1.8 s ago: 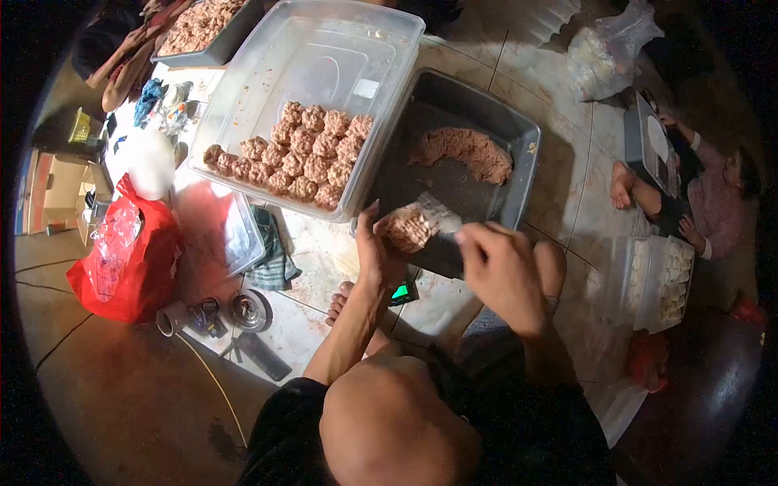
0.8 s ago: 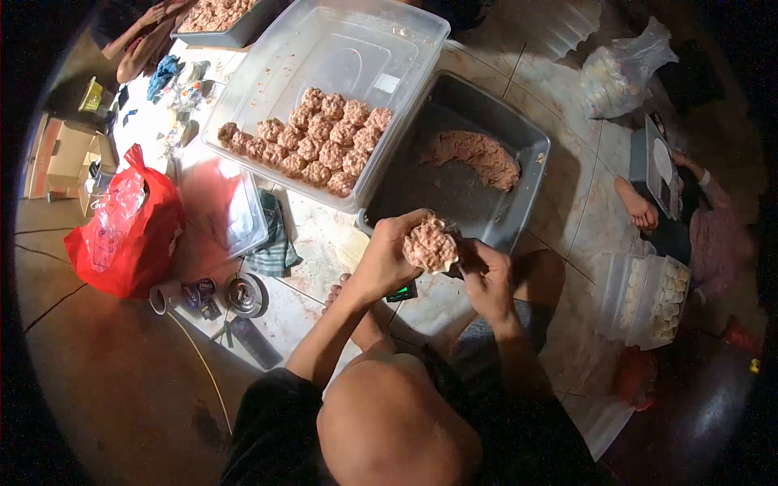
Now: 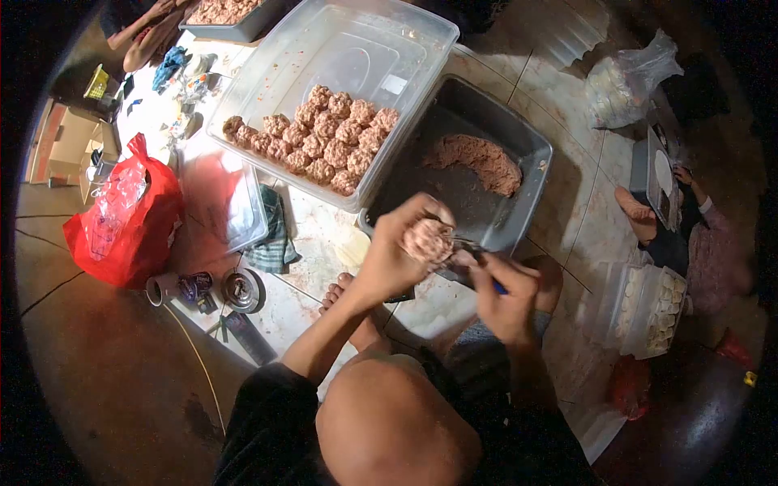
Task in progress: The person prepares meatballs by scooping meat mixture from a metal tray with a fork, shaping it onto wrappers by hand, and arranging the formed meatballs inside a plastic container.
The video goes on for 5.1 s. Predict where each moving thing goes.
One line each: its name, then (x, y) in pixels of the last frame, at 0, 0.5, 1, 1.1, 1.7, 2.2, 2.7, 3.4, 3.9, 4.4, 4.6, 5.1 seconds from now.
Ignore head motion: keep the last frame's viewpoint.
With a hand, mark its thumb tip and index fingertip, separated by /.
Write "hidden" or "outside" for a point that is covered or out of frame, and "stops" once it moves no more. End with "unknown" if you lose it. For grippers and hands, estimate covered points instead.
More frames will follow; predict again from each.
blue-handled metal fork: (474, 260) (470, 267) (505, 233) (499, 252) (489, 229) (478, 185) (461, 258) (485, 226) (458, 226) (444, 226) stops
meatball in a wrapper: (428, 241) (429, 231) (419, 213) (391, 212) (402, 216) (401, 236) (429, 239) (417, 236) (312, 267) (283, 281) (314, 278) (274, 230)
meatball in a wrapper: hidden hidden hidden (387, 264) (387, 264) (387, 264) (387, 264) (387, 264) (387, 264) (401, 212) (408, 185) (335, 150)
left hand: (462, 253)/(442, 222) (462, 242)/(442, 223) (454, 237)/(430, 225) (436, 234)/(417, 215) (437, 230)/(421, 218) (445, 250)/(425, 233) (441, 257)/(427, 234) (438, 259)/(422, 240) (369, 256)/(344, 262) (316, 255)/(298, 272) (338, 255)/(322, 271) (293, 212)/(281, 221)
right hand: (477, 262)/(475, 257) (468, 265)/(467, 258) (508, 240)/(509, 242) (505, 255)/(508, 256) (498, 231)/(501, 224) (484, 187)/(481, 184) (477, 268)/(477, 263) (496, 229)/(498, 226) (426, 221)/(426, 213) (385, 278)/(372, 266) (380, 207)/(369, 170) (253, 116)/(249, 100)

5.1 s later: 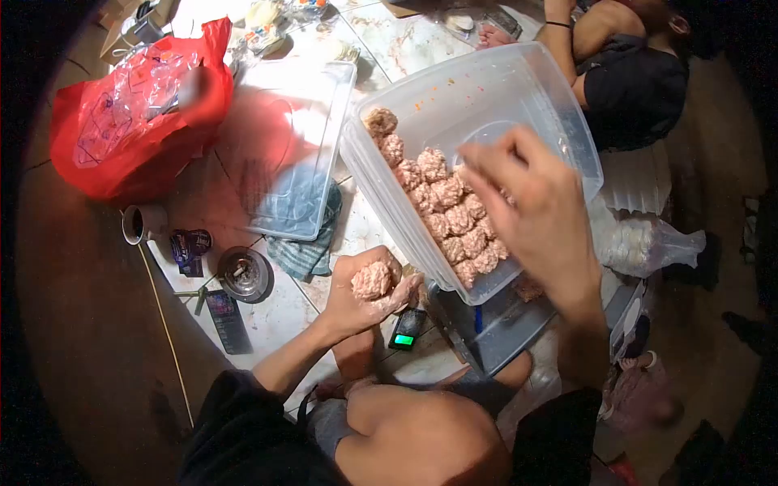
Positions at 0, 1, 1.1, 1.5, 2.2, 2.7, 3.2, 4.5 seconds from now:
blue-handled metal fork: (478, 312) (478, 312) (478, 312) (478, 312) (478, 312) (465, 303) (539, 338) (511, 346)
meatball in a wrapper: (372, 281) (419, 160) (424, 148) (443, 102) (408, 110) stops
meatball in a wrapper: (511, 273) (418, 138) stops
left hand: (418, 286)/(397, 286) (438, 314)/(364, 197) (340, 312)/(345, 208) (363, 270)/(385, 276) (309, 243)/(399, 242) (449, 315)/(488, 318) (509, 311)/(530, 316) (535, 308)/(542, 298)
right hand: (473, 182)/(479, 155) (444, 317)/(410, 280) (481, 254)/(470, 217) (411, 100)/(429, 106) (550, 248)/(558, 221) (468, 298)/(476, 297) (536, 352)/(536, 344) (512, 364)/(517, 353)

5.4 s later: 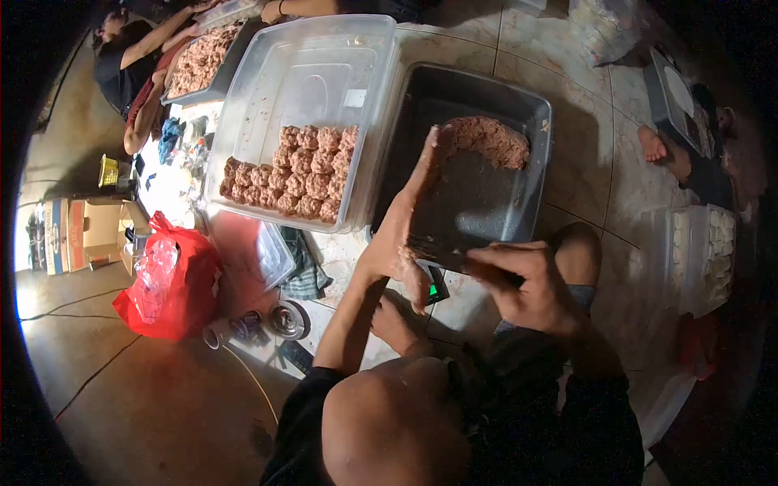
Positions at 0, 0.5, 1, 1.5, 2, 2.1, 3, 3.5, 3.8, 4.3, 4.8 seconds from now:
blue-handled metal fork: (452, 258) (480, 255) (513, 210) (475, 157) (460, 187) (446, 190) (460, 239) (471, 239) (477, 187) (454, 161) (434, 192)
meatball in a wrapper: hidden hidden hidden hidden hidden hidden (417, 221) (396, 240) (392, 258) (373, 264) (403, 260)
left hand: (422, 295)/(435, 134) (442, 320)/(493, 172) (428, 245)/(412, 220) (384, 271)/(375, 262) (375, 267)/(374, 259) (354, 266)/(354, 261) (364, 208)/(418, 191) (354, 231)/(400, 219) (367, 244)/(398, 235) (352, 250)/(380, 240) (379, 244)/(409, 237)
right hand: (476, 269)/(470, 257) (497, 261)/(491, 251) (532, 225)/(518, 209) (471, 170)/(468, 161) (452, 193)/(452, 180) (440, 196)/(441, 189) (468, 262)/(466, 255) (480, 256)/(483, 248) (482, 197)/(478, 185) (449, 171)/(442, 150) (435, 192)/(434, 186)

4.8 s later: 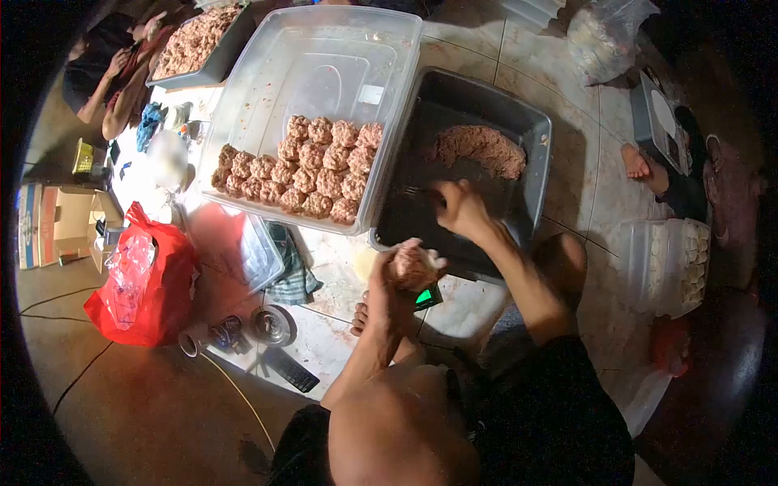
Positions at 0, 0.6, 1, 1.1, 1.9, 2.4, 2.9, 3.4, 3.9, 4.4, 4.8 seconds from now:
blue-handled metal fork: (433, 197) (458, 259) (451, 265) (475, 243) (482, 177) hidden hidden hidden (449, 275) (439, 275) (454, 261)
meatball in a wrapper: (413, 265) (396, 252) (402, 255) (391, 256) (407, 257) (411, 264) (380, 268) (386, 263) (407, 265) (403, 268) (417, 266)
left hand: (390, 248)/(419, 242) (352, 229)/(405, 216) (353, 244)/(405, 227) (347, 247)/(395, 227) (423, 252)/(411, 242) (425, 267)/(415, 252) (401, 270)/(389, 257) (406, 267)/(391, 248) (433, 274)/(425, 255) (430, 277)/(417, 262) (443, 268)/(417, 249)
right hand: (438, 197)/(437, 191) (475, 269)/(477, 267) (459, 272)/(462, 261) (469, 255)/(478, 246) (486, 186)/(482, 179) (473, 198)/(475, 190) (478, 200)/(480, 192) (478, 210)/(479, 206) (458, 275)/(464, 272) (462, 275)/(470, 273) (462, 266)/(456, 263)

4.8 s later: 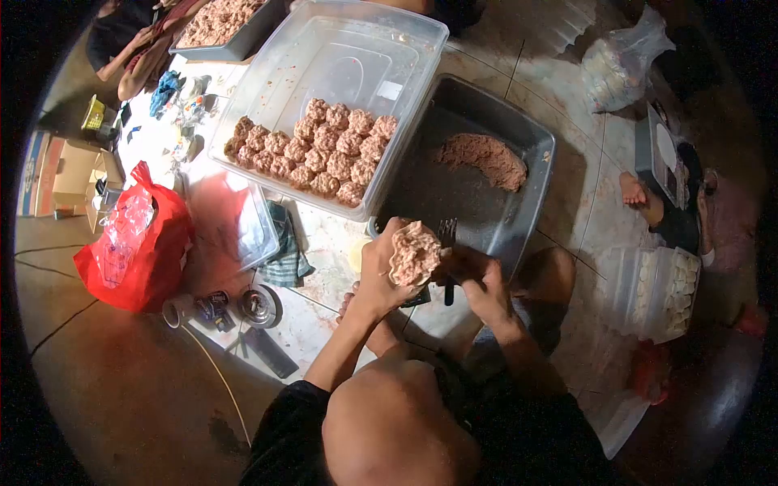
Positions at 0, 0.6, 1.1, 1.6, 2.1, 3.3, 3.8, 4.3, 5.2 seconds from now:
blue-handled metal fork: (449, 258) (483, 246) (473, 259) (483, 252) (501, 256) (464, 260) (483, 223) (455, 262) (496, 229)
meatball in a wrapper: (415, 254) (415, 245) (417, 222) (430, 237) (436, 239) (435, 236) (409, 229) (435, 242) (395, 258)
left hand: (439, 259)/(416, 238) (451, 253)/(424, 232) (467, 261)/(421, 204) (457, 255)/(443, 234) (471, 263)/(452, 211) (437, 248)/(427, 229) (450, 248)/(431, 223) (438, 251)/(432, 238) (436, 259)/(420, 250)
right hand: (455, 263)/(450, 259) (491, 263)/(486, 253) (490, 271)/(484, 258) (499, 265)/(495, 255) (504, 271)/(500, 273) (477, 266)/(482, 267) (495, 224)/(500, 231) (468, 265)/(476, 271) (509, 237)/(510, 244)

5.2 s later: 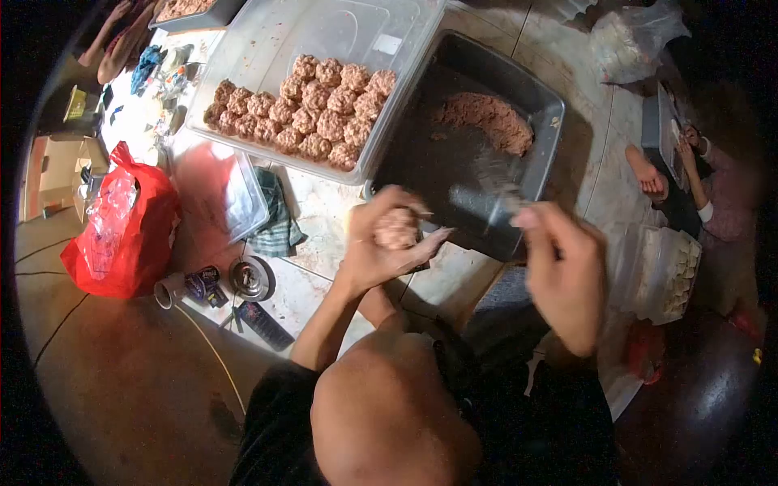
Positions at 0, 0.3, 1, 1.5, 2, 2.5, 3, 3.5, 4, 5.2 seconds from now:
blue-handled metal fork: (512, 200) (501, 157) (467, 128) (474, 147) (475, 141) (431, 197) (448, 195) (473, 225) (440, 234) (516, 202)
meatball in a wrapper: (395, 228) (414, 232) (412, 239) (411, 242) (411, 242) (411, 242) (411, 242) (411, 242) hidden hidden
meatball in a wrapper: hidden hidden hidden hidden hidden (345, 237) (357, 229) (404, 209) (420, 212) (408, 221)
left hand: (441, 229)/(423, 219) (438, 236)/(422, 222) (408, 262)/(413, 243) (396, 252)/(388, 227) (369, 239)/(367, 218) (345, 228)/(347, 225) (329, 213)/(363, 201) (353, 193)/(408, 185) (372, 187)/(426, 189) (446, 231)/(430, 204)
right hand: (527, 211)/(526, 218) (513, 171)/(511, 164) (466, 146)/(467, 147) (482, 158)/(477, 149) (479, 143)/(481, 154) (437, 200)/(436, 199) (457, 199)/(451, 186) (482, 236)/(479, 227) (452, 243)/(449, 239) (511, 214)/(510, 200)

